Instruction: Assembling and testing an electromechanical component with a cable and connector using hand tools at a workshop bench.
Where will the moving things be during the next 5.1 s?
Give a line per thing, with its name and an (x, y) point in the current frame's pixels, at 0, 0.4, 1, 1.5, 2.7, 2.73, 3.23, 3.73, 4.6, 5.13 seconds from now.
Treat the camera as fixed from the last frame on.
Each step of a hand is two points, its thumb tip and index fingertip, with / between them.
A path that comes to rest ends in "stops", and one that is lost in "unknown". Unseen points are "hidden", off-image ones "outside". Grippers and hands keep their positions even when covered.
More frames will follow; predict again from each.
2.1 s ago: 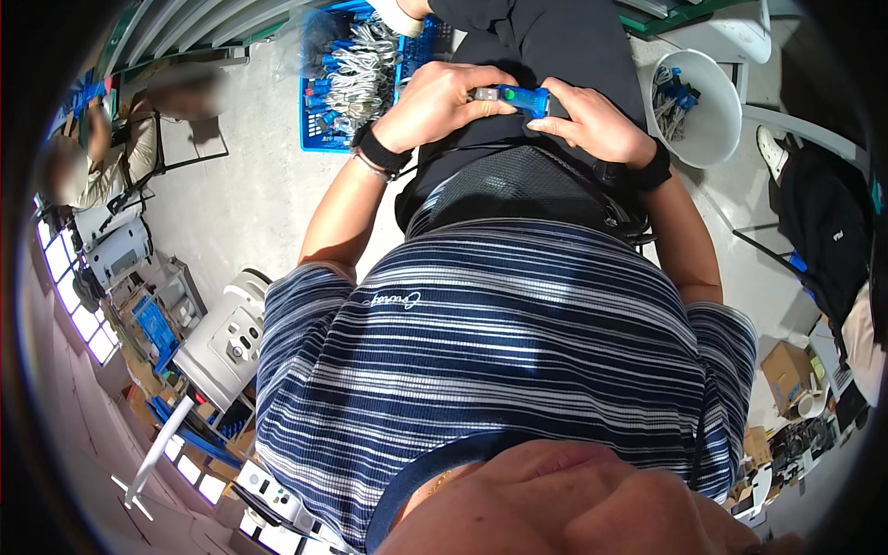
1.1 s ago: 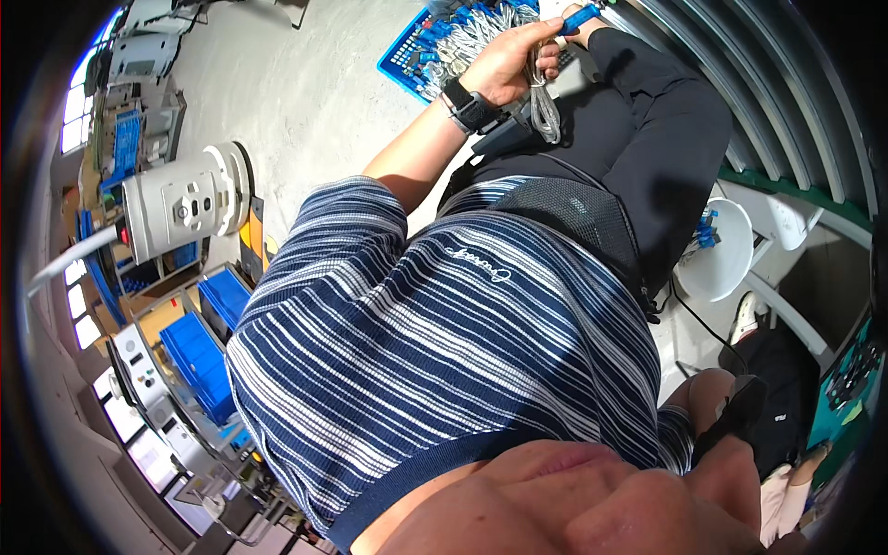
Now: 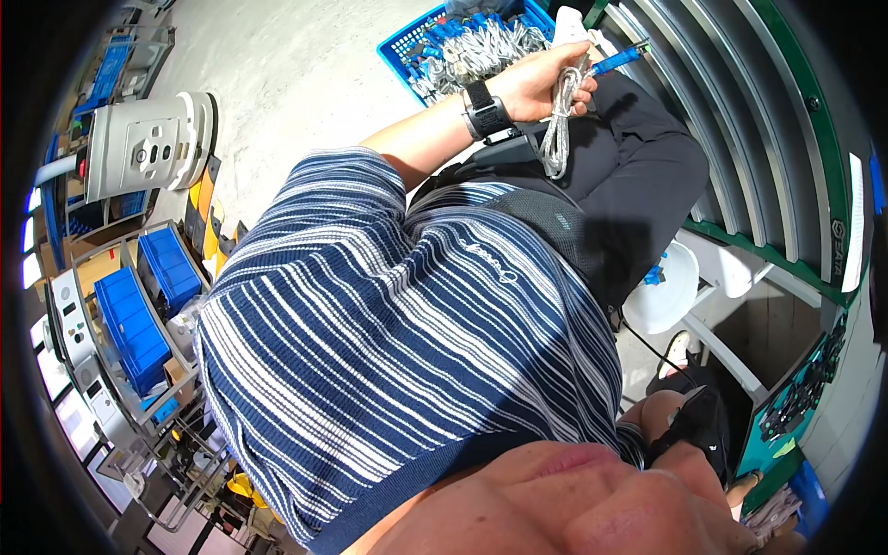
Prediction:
coiled silver cable with blue connector: (569, 97) (577, 106) (663, 211) (640, 200) (632, 202) (631, 203) (636, 194) (632, 197) (631, 207) (622, 206)
left hand: (583, 45)/(597, 73) (591, 54)/(604, 77) (645, 213)/(695, 206) (583, 191)/(606, 176) (601, 194)/(604, 176) (599, 192)/(599, 175) (598, 179)/(601, 166) (597, 194)/(593, 184) (618, 196)/(579, 202) (620, 187)/(589, 208)
right hand: (714, 428)/(749, 386) (727, 413)/(753, 377) (679, 206)/(646, 193) (683, 209)/(660, 196) (648, 204)/(644, 198) (647, 203)/(643, 196) (648, 205)/(643, 183) (637, 210)/(643, 186) (633, 205)/(630, 194) (635, 209)/(632, 195)

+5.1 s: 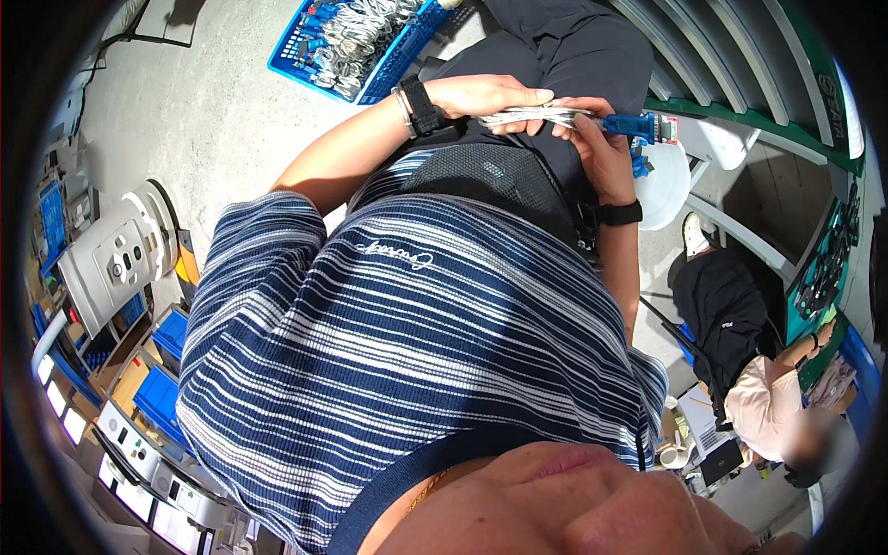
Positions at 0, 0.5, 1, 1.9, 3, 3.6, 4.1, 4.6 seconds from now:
coiled silver cable with blue connector: (562, 118) (570, 119) (676, 165) (622, 214) hidden hidden hidden hidden
left hand: (551, 99)/(527, 134) (547, 106)/(532, 131) (547, 89)/(546, 96) (671, 79)/(664, 80) outside (365, 27)/(353, 39) (356, 33)/(326, 43) (287, 23)/(293, 22)
right hand: (579, 117)/(569, 102) (579, 120)/(571, 102) (698, 176)/(697, 163) (623, 209)/(626, 202) (606, 227)/(611, 227) (623, 204)/(625, 196) (605, 230)/(602, 229) (609, 215)/(611, 207)

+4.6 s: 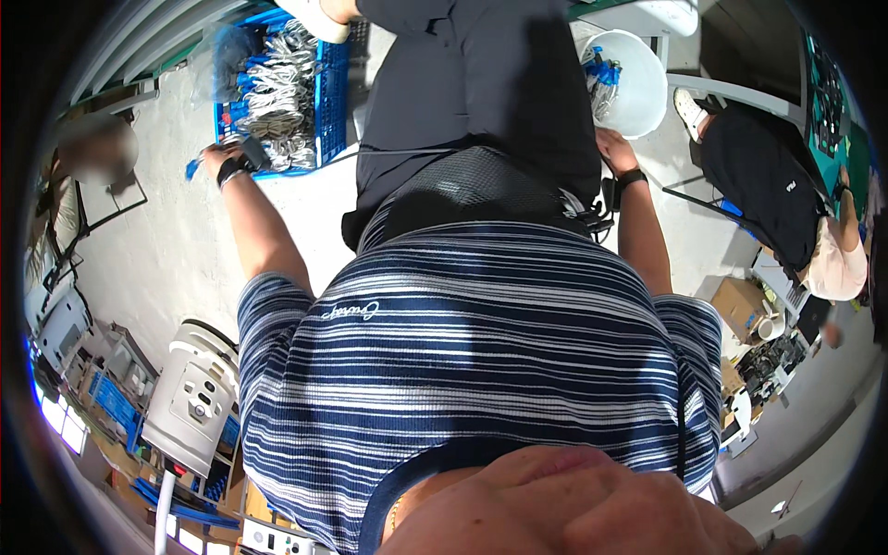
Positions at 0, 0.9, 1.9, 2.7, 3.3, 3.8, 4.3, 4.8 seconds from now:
coiled silver cable with blue connector: (212, 157) (525, 75) (483, 86) (476, 98) (482, 99) (489, 95) (482, 86) (492, 88)
left hand: (212, 140)/(217, 135) (495, 102)/(507, 69) (468, 109)/(456, 89) (464, 123)/(457, 104) (472, 122)/(463, 113) (482, 119)/(468, 107) (473, 116)/(464, 94) (465, 118)/(464, 83)
right hand: (599, 135)/(596, 127) (599, 47)/(558, 43) (567, 114)/(569, 74) (569, 127)/(573, 83) (572, 120)/(577, 74) (621, 65)/(555, 60) (623, 82)/(573, 60) (627, 74)/(579, 65)

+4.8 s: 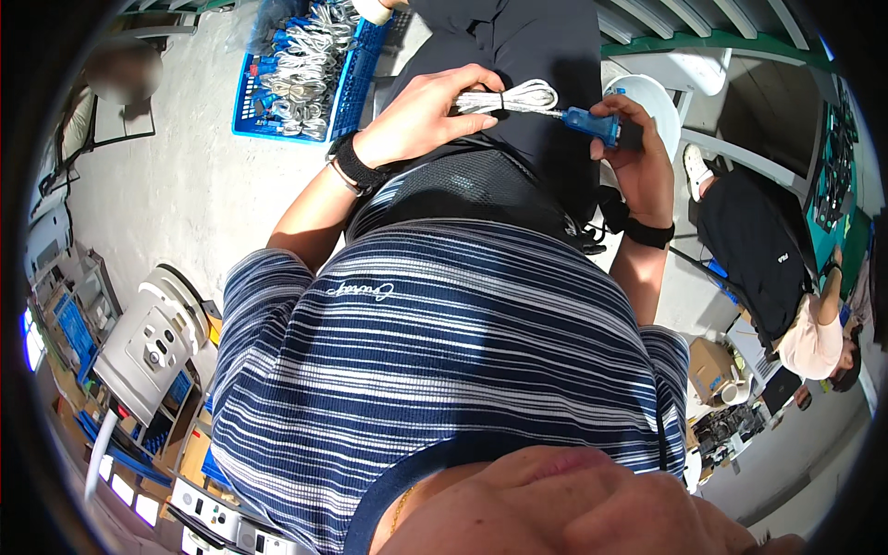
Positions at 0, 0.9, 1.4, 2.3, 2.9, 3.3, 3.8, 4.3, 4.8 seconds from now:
coiled silver cable with blue connector: (524, 101) (529, 123) (519, 122) (519, 125) (535, 119) (539, 117) (526, 120) (618, 86) (574, 81)
left hand: (492, 123)/(499, 90) (502, 142)/(508, 106) (501, 138)/(512, 97) (495, 114)/(491, 98) (493, 91)/(502, 84) (500, 101)/(517, 76) (490, 118)/(504, 98) (511, 141)/(530, 95) (494, 141)/(503, 110)
right hand: (654, 118)/(611, 99) (555, 140)/(558, 114) (539, 149)/(539, 114) (542, 150)/(537, 119) (575, 118)/(552, 112) (574, 116)/(553, 116) (551, 150)/(553, 122) (641, 88)/(624, 65) (565, 86)/(553, 66)

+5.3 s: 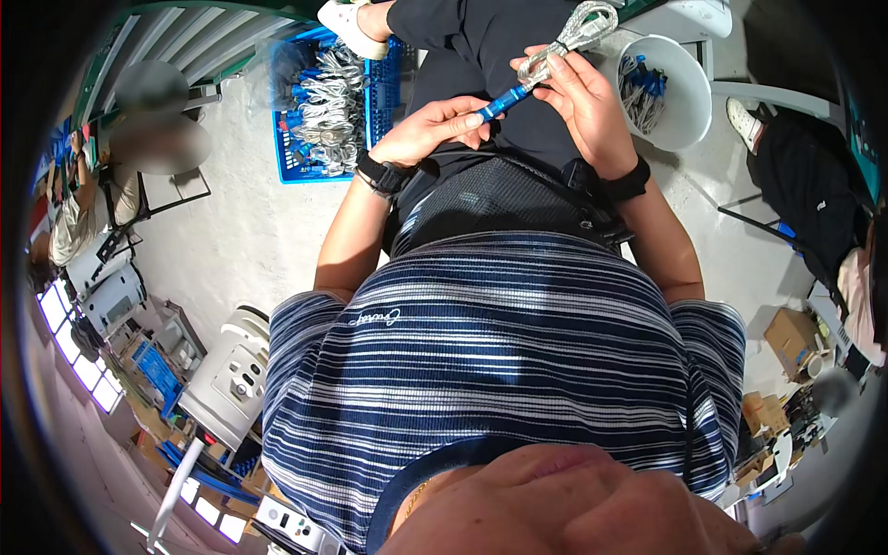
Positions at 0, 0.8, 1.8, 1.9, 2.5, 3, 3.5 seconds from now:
coiled silver cable with blue connector: (548, 58) (546, 61) (544, 60) (543, 60) (557, 65) (559, 64) (568, 66)
left hand: (479, 118)/(498, 116) (470, 111)/(486, 99) (469, 93)/(498, 143) (469, 94)/(498, 143) (489, 109)/(499, 125) (494, 118)/(478, 94) (495, 123)/(492, 118)
right hand: (558, 59)/(530, 51) (554, 63)/(525, 54) (568, 54)/(544, 52) (567, 54)/(543, 53) (579, 52)/(551, 50) (566, 61)/(548, 49) (582, 60)/(554, 48)

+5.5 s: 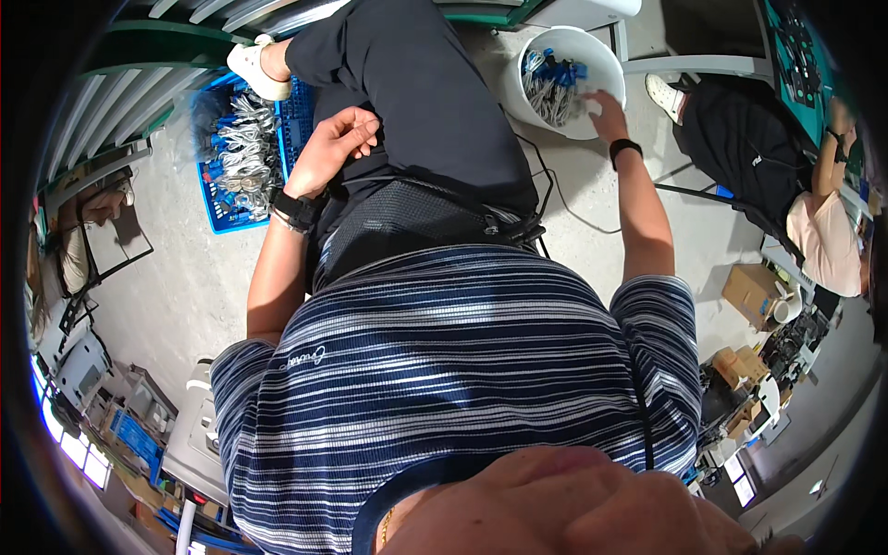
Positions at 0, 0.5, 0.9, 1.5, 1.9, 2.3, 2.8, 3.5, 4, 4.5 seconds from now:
coiled silver cable with blue connector: hidden hidden hidden hidden hidden (230, 176) (273, 113) (388, 123) (390, 105) (381, 106)
left hand: (377, 126)/(380, 129) (244, 142)/(247, 143) (277, 188)/(284, 189) (256, 165)/(263, 172) (248, 171)/(252, 173) (222, 179)/(227, 176) (267, 153)/(265, 137) (389, 163)/(390, 147) (362, 134)/(378, 139) (358, 137)/(347, 106)
right hand: (591, 112)/(584, 95) (549, 140)/(544, 134) (560, 131)/(559, 126) (557, 143)/(559, 134) (548, 149)/(548, 144) (542, 99)/(536, 93) (467, 59)/(452, 49) (402, 119)/(390, 112) (420, 84)/(397, 83) (425, 76)/(402, 77)

